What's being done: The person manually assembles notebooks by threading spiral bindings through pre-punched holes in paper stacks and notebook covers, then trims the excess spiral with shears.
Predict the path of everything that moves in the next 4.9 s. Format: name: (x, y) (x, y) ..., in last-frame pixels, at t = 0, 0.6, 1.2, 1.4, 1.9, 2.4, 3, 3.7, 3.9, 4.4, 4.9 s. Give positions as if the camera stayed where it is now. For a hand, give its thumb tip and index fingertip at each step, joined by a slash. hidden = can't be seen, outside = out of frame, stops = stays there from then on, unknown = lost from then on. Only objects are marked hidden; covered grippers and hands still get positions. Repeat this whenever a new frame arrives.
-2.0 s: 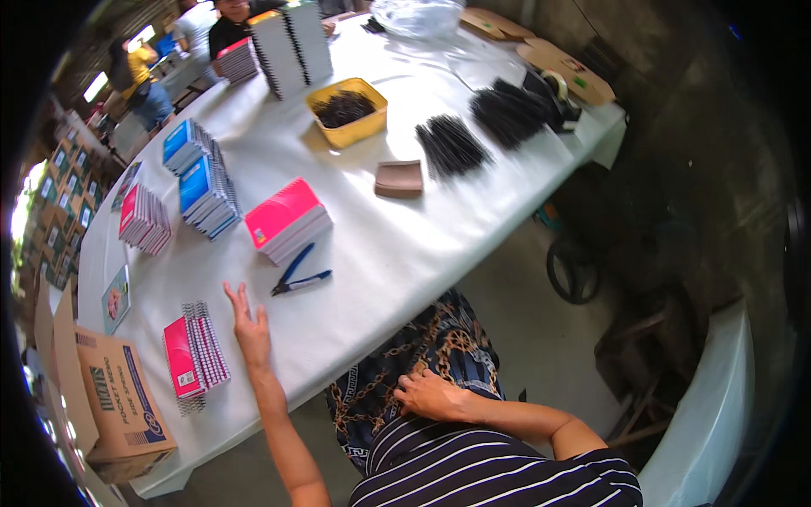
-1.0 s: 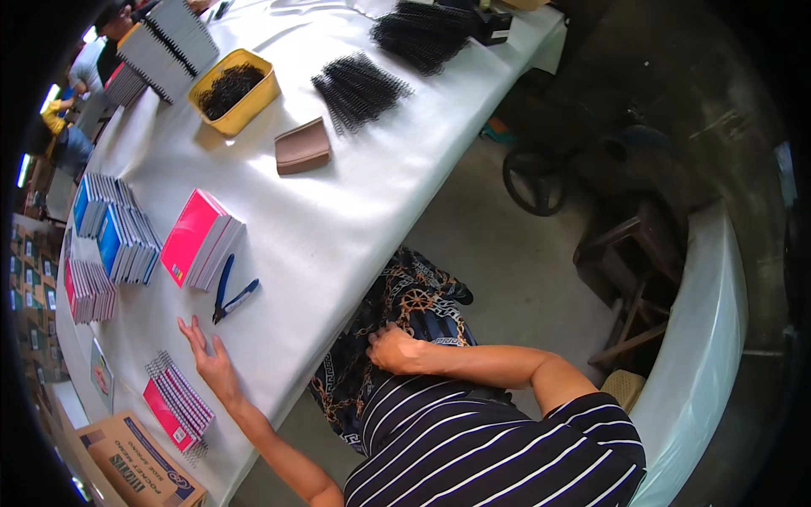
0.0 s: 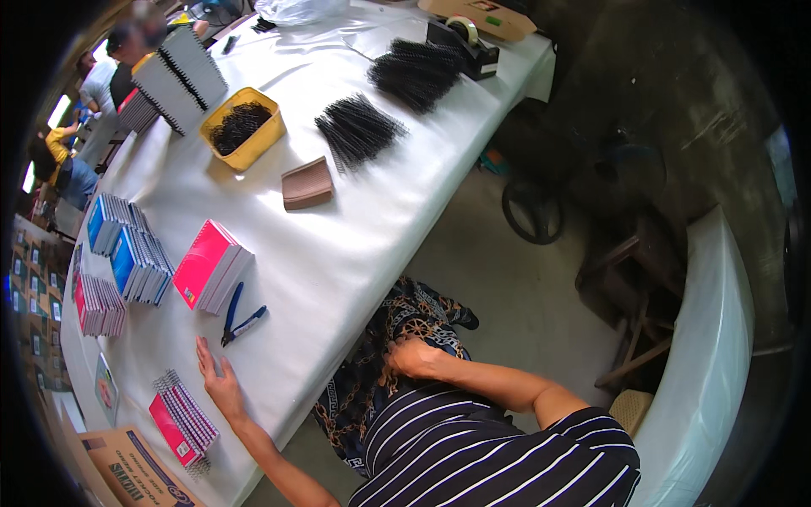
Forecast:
left hand: (223, 360)/(198, 338) (225, 361)/(205, 337) (218, 361)/(198, 338) (217, 358)/(199, 334) (214, 358)/(197, 335) (212, 360)/(201, 333) (222, 370)/(213, 338) (241, 366)/(225, 338) (240, 364)/(222, 334) (218, 359)/(197, 338) (215, 290)/(201, 263)
right hand: (395, 373)/(391, 360) (404, 369)/(396, 358) (502, 286)/(503, 287) (505, 308)/(505, 315) (462, 354)/(461, 359) (486, 366)/(484, 370) (493, 390)/(492, 395) (479, 333)/(483, 339) (481, 337)/(484, 342) (482, 367)/(483, 371) (457, 359)/(457, 363)

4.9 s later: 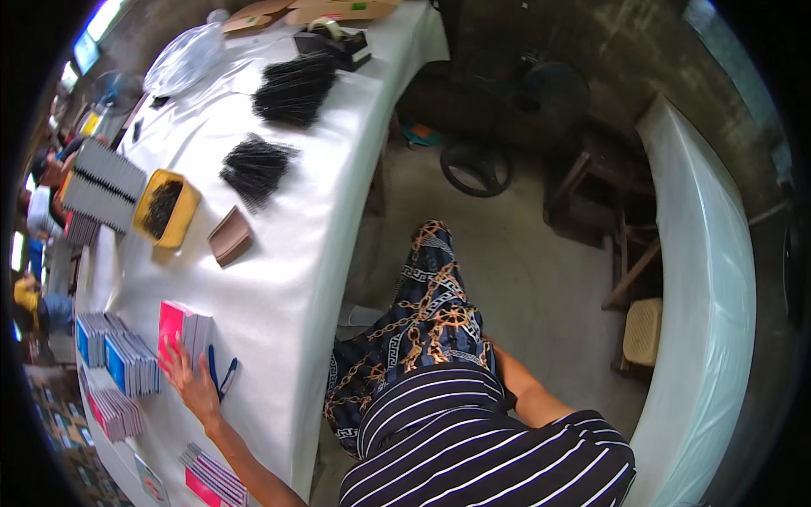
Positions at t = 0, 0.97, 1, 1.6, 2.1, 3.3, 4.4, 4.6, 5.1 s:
pink pocket notebook: (170, 332) (170, 332) (170, 332) (170, 332) (175, 330) (255, 417) stops
black spiral coil: hidden hidden hidden hidden (250, 340) (215, 317) (251, 360) (243, 349) (249, 349)
left hand: (196, 354)/(176, 335) (273, 354)/(243, 329) (274, 351)/(243, 327) (199, 341)/(154, 344) (195, 351)/(170, 334) (270, 394)/(215, 388) (266, 387)/(229, 371) stops
right hand: (448, 336)/(451, 339) (496, 269)/(489, 281) (501, 262)/(492, 274) (355, 265)/(345, 258) (258, 341)/(246, 333) (284, 392)/(265, 387) (262, 370)/(252, 371) stops

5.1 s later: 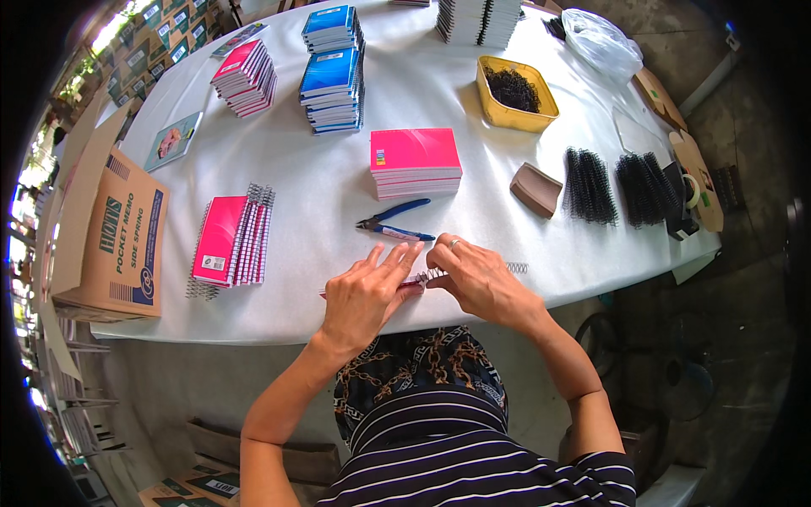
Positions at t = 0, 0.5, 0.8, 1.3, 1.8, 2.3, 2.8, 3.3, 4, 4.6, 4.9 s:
blue-handled cutting pliers: (390, 222) (390, 222) (390, 222) (390, 222) (390, 222) (390, 222) (390, 222) (390, 222) (390, 222) (388, 212) (377, 268)
brown curved pad: (536, 190) (543, 183) (526, 184) (434, 264) (418, 255) (416, 243) (411, 251) (394, 249) (401, 241) (512, 208) (512, 208)
pink pocket notebook: (374, 289) (383, 291) (381, 296) (380, 285) (382, 280) (383, 274) (388, 275) (394, 276) (400, 271) (316, 235) (314, 235)
black spiral coil: (470, 269) (469, 283) (471, 302) (461, 281) (444, 280) (434, 272) (433, 274) (418, 274) (405, 266) (322, 234) (319, 230)
left hand: (413, 290)/(419, 246) (420, 303)/(433, 260) (419, 314)/(440, 266) (401, 299)/(399, 229) (393, 290)/(391, 225) (383, 276)/(329, 203) (390, 277)/(333, 213) (385, 275)/(337, 213) (378, 269)/(348, 219) (333, 258)/(306, 223) (338, 258)/(307, 226)
right hand: (438, 280)/(436, 269) (513, 218)/(512, 201) (500, 194)/(525, 174) (449, 261)/(422, 256) (435, 259)/(413, 257) (446, 231)/(411, 240) (423, 254)/(402, 248) (410, 252)/(388, 246) (414, 254)/(394, 236) (394, 239)/(377, 214) (375, 283)/(361, 258)

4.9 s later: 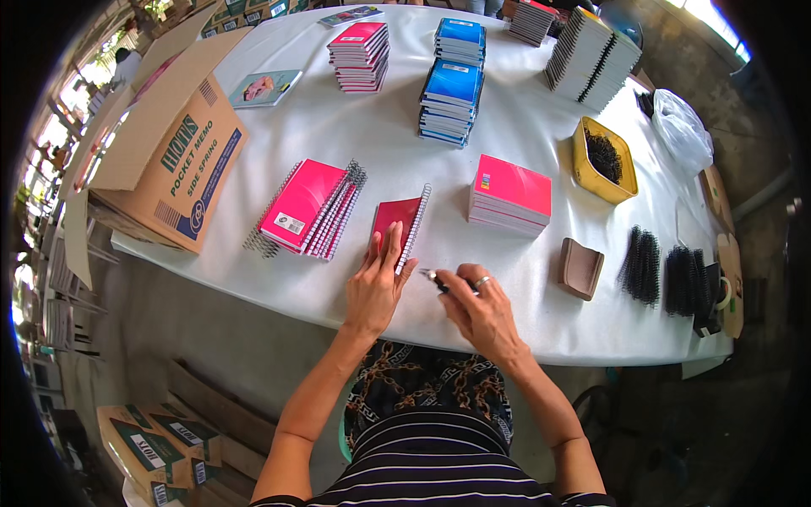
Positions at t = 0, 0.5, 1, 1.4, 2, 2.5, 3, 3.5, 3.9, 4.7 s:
blue-handled cutting pliers: (446, 283) (436, 294) (504, 249) stops
pink pocket notebook: (397, 231) (409, 233) (355, 202) (307, 201) stops
pink pocket notebook: (512, 185) (512, 185) (512, 185) (512, 185) (522, 187) (444, 273) (434, 276) (438, 278) (435, 278) (433, 274)
black spiral coil: (413, 229) (422, 231) (344, 199) (328, 211) hidden hidden hidden hidden hidden hidden
left hand: (417, 261)/(399, 221) (413, 261)/(409, 223) (290, 192)/(303, 144) (294, 184)/(298, 163) (349, 189)/(336, 137) (440, 274)/(394, 201) (474, 290)/(481, 238) (476, 286)/(489, 239) (471, 290)/(480, 247) (473, 286)/(481, 242)
right hand: (447, 297)/(444, 270) (437, 281)/(428, 286) (378, 232)/(363, 174) (346, 227)/(342, 196) (542, 188)/(558, 197) (468, 281)/(481, 273) (500, 282)/(509, 265) (673, 412)/(671, 401) (629, 233)/(636, 234) (604, 233)/(602, 218)

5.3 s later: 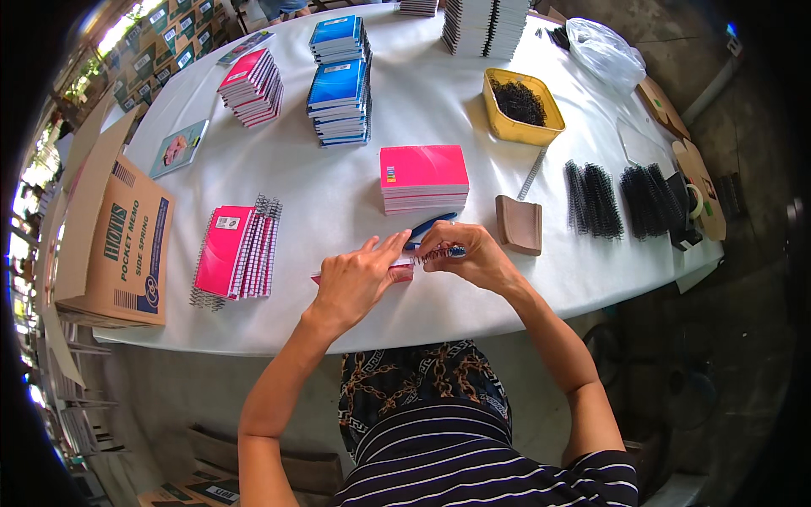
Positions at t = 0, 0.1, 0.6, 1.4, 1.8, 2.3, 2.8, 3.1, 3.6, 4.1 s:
brown curved pad: (520, 224) (520, 224) (520, 224) (445, 243) (469, 244) (433, 271) (412, 250) (420, 237) (404, 242) (390, 240)
pink pocket notebook: (366, 274) (366, 273) (361, 275) (369, 290) (368, 293) (359, 288) (370, 271) (373, 270) (379, 268) (382, 267)
black spiral coil: (446, 251) (446, 251) (458, 260) (454, 283) (447, 286) (449, 281) (438, 273) (428, 272) (420, 267) (409, 263)
left hand: (393, 275)/(408, 229) (393, 275)/(408, 229) (405, 276)/(417, 230) (390, 295)/(398, 248) (388, 300)/(394, 238) (393, 291)/(397, 243) (373, 278)/(376, 236) (375, 268)/(369, 204) (374, 268)/(337, 206) (374, 267)/(341, 207)
right hand: (427, 265)/(419, 253) (427, 265)/(419, 253) (423, 270)/(424, 250) (472, 266)/(454, 242) (507, 263)/(474, 240) (466, 273)/(439, 264) (433, 258)/(422, 248) (432, 255)/(421, 241) (434, 242)/(418, 233) (410, 246)/(406, 235)

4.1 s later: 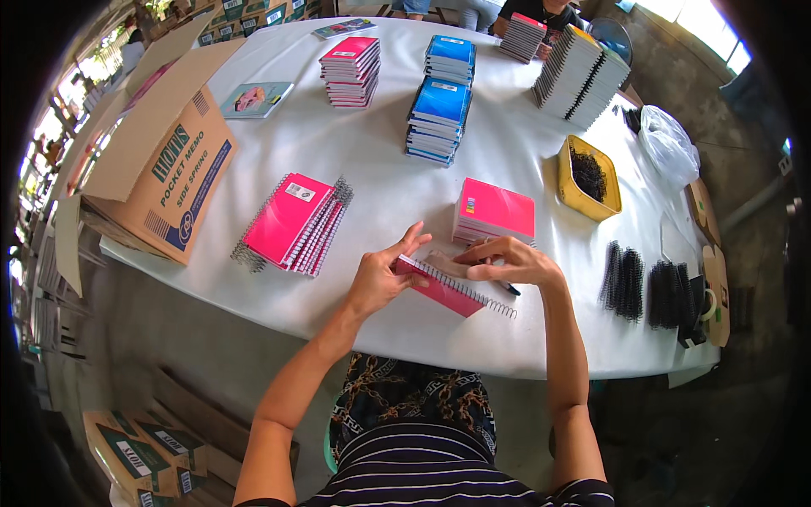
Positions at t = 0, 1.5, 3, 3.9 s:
blue-handled cutting pliers: (493, 273) (461, 308) (495, 286) (495, 286)
brown curved pad: (459, 265) (580, 272) stops
pink pocket notebook: (440, 286) (416, 259) (290, 210) (290, 210)
pink pocket notebook: (497, 208) (497, 208) (485, 236) (415, 290)
black spiral coil: (465, 290) (433, 263) hidden hidden
black spiral coil: (554, 256) (554, 256) hidden (541, 247)
left hand: (428, 283)/(419, 218) (430, 291)/(429, 247) (430, 259)/(384, 186) (453, 295)/(466, 256)
right hand: (477, 276)/(468, 264) (464, 320)/(465, 293) (516, 246)/(527, 244) (530, 213)/(527, 210)

